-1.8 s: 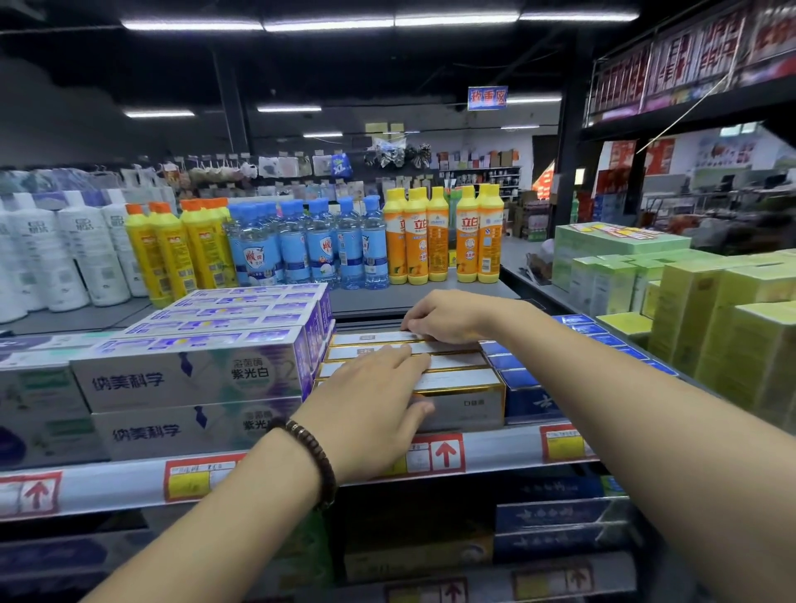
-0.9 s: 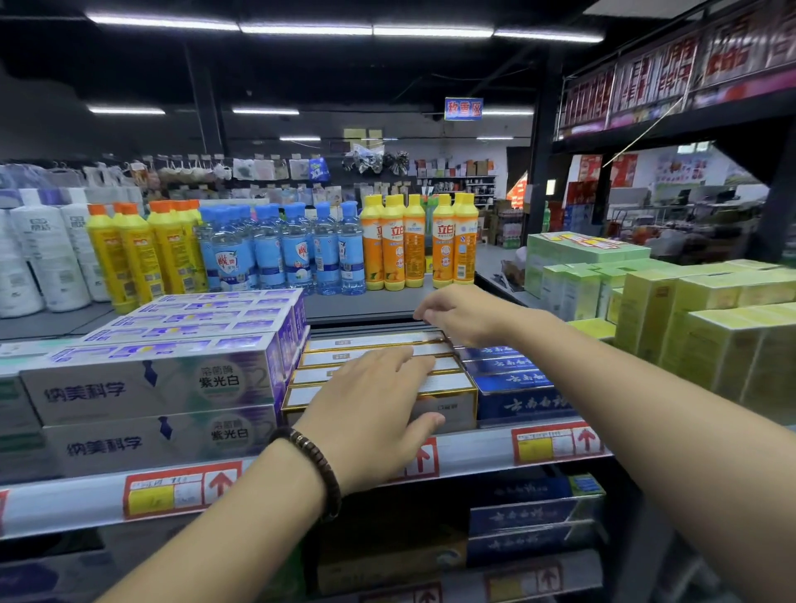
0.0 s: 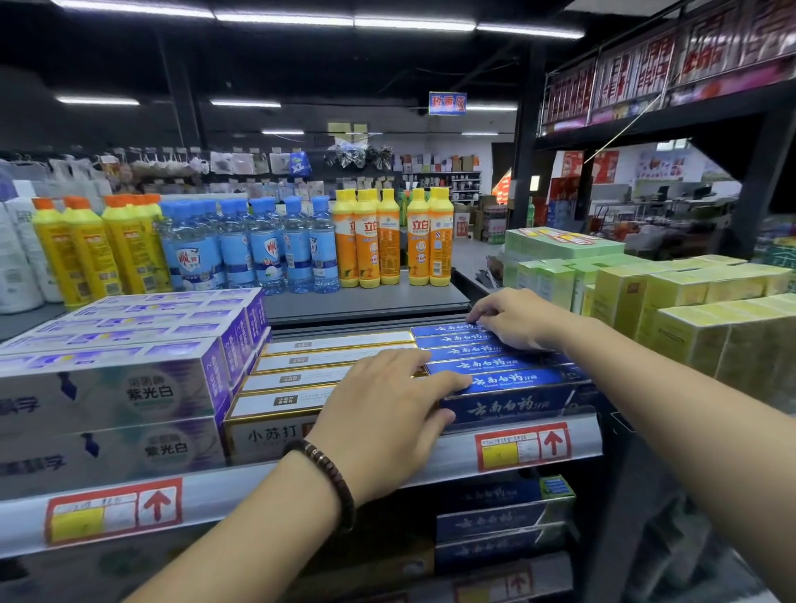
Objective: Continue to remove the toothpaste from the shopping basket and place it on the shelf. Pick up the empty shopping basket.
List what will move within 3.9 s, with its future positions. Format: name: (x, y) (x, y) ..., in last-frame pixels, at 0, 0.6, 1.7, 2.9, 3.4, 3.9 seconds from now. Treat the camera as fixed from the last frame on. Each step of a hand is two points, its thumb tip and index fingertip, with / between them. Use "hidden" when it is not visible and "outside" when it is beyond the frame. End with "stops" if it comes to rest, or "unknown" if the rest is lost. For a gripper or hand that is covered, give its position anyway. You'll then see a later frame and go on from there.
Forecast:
left hand: (458, 397)/(470, 355) (460, 411)/(462, 377) (439, 363)/(425, 335) outside unknown
right hand: (483, 314)/(468, 324) (486, 311)/(467, 324) (454, 314)/(447, 311) outside unknown

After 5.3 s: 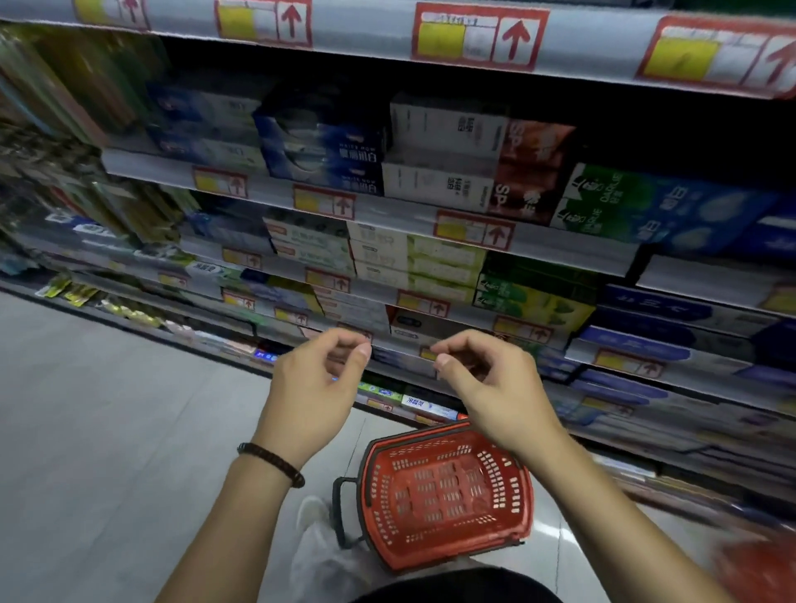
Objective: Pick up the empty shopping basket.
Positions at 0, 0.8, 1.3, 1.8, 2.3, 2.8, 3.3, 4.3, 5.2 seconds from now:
empty red shopping basket: (444, 494) (444, 494) (444, 494) (444, 494) (444, 494) (431, 492) (391, 505) (262, 475) (144, 440)
left hand: (363, 346)/(369, 346) (366, 336)/(369, 341) (393, 417)/(394, 420) (407, 441)/(412, 443) (412, 441)/(421, 434) (406, 440)/(420, 434) (377, 445)/(392, 443) (253, 416)/(263, 414) (146, 388)/(155, 386)
right hand: (443, 356)/(437, 358) (438, 411)/(434, 408) (458, 544)/(453, 541) (418, 546)/(416, 541) (421, 557)/(440, 575) (414, 561)/(437, 576) (349, 562)/(364, 585) (201, 517)/(207, 537) (82, 477)/(83, 494)

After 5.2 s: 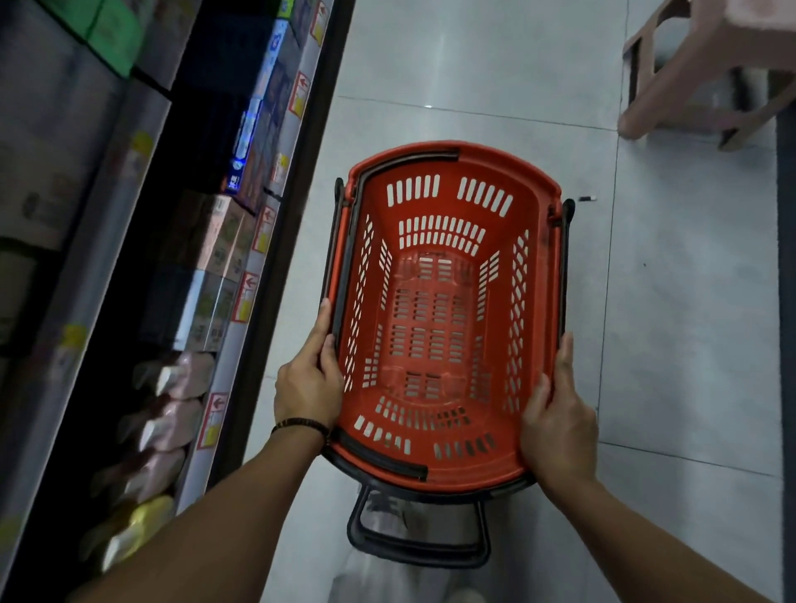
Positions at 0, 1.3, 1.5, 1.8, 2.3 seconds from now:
empty red shopping basket: (439, 318) outside outside outside outside
left hand: (327, 337)/(321, 300) outside outside outside outside
right hand: (545, 376)/(578, 334) outside outside outside outside

